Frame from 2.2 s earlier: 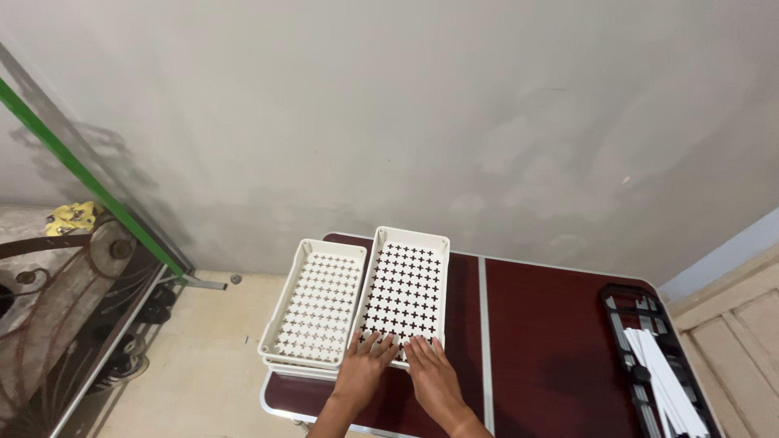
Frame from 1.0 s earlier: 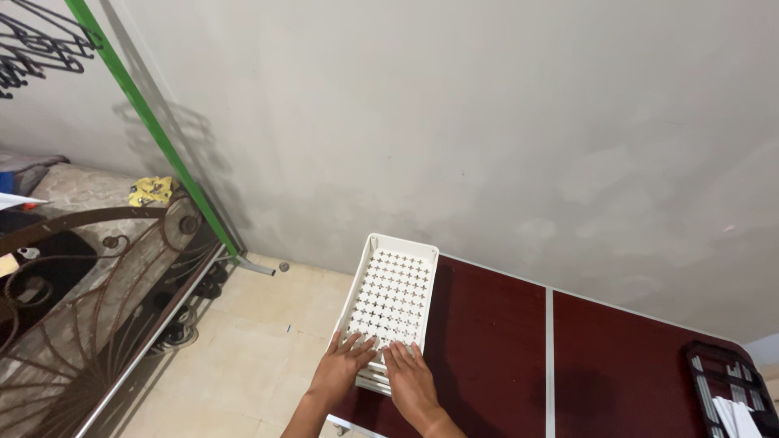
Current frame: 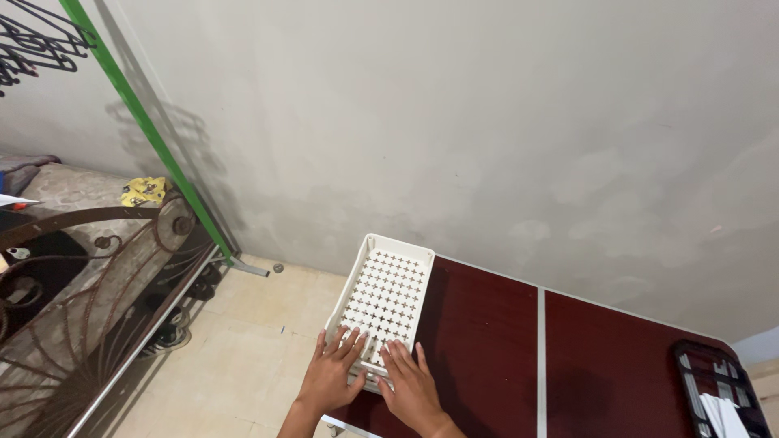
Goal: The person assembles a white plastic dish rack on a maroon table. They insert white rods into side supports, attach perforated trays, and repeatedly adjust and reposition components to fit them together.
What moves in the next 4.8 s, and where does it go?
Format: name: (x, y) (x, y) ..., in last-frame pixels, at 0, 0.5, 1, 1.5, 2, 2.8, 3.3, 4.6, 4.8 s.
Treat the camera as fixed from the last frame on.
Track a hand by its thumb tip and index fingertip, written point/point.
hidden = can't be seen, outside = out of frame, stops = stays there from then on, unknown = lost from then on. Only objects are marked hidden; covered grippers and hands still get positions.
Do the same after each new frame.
left hand: (363, 372)/(363, 335) (416, 379)/(400, 334) (488, 404)/(472, 354) outside/(555, 387) outside/(636, 427) outside outside outside outside
right hand: (378, 378)/(384, 350) (428, 378)/(441, 347) (496, 398)/(513, 368) (588, 432)/(607, 408) outside outside outside outside outside

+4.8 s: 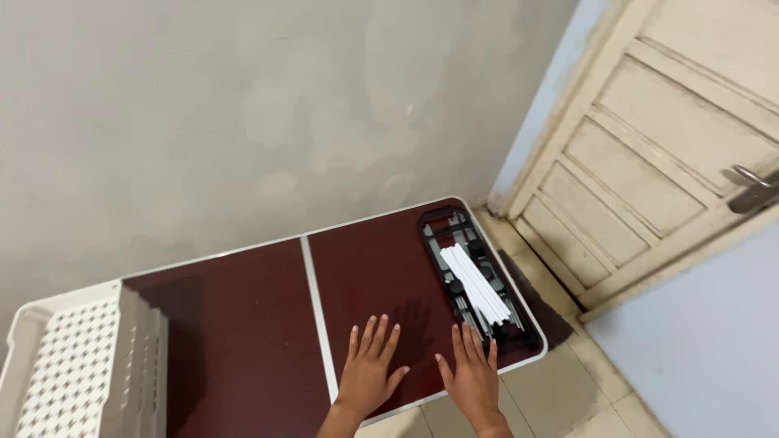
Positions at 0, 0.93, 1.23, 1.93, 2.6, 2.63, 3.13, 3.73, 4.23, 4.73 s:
white perforated plastic tray: (66, 367) (66, 367) (66, 367) (66, 367) (66, 367) (66, 367) (73, 382) (89, 361) (201, 327) (301, 307)
left hand: (407, 369)/(395, 326) (287, 394)/(263, 355) (241, 404)/(212, 367) outside/(104, 414) outside/(76, 432) outside/(78, 432) outside outside/(137, 420) (222, 401)/(230, 385) (322, 379)/(326, 364)
right hand: (439, 356)/(455, 325) (315, 372)/(325, 334) (275, 384)/(283, 342) (182, 425)/(185, 380) outside/(113, 423) outside/(113, 425) outside/(128, 435) (156, 429)/(152, 379) (253, 391)/(248, 369) (346, 369)/(339, 356)

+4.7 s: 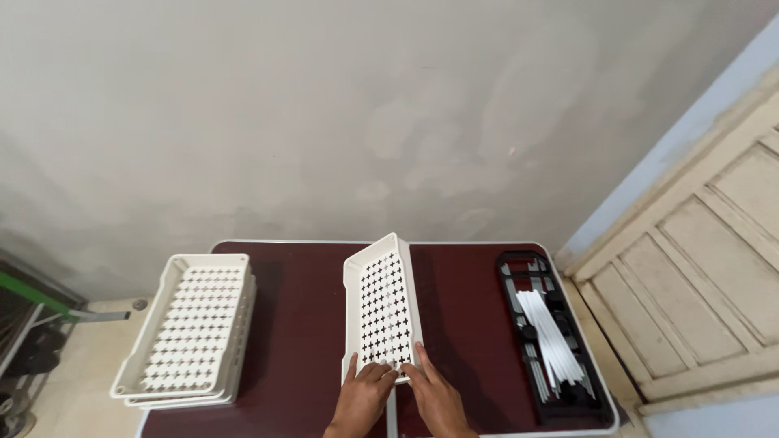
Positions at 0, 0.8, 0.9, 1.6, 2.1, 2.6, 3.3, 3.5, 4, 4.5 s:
white perforated plastic tray: (382, 311) (449, 316) (455, 314) (471, 300) (478, 295) (483, 298) stops
left hand: (388, 386)/(394, 373) (444, 384)/(450, 374) (447, 382)/(455, 372) (459, 376)/(468, 357) (467, 371)/(478, 355) (480, 372)/(478, 336) (502, 365)/(499, 326) (515, 366)/(516, 329) (540, 378)/(550, 348) (550, 383)/(558, 352)
right hand: (412, 382)/(407, 368) (481, 385)/(463, 365) (486, 386)/(467, 364) (486, 365)/(474, 344) (492, 358)/(481, 338) (502, 364)/(494, 337) (514, 370)/(520, 339) (525, 373)/(533, 348) (558, 379)/(565, 365) (555, 388)/(560, 387)

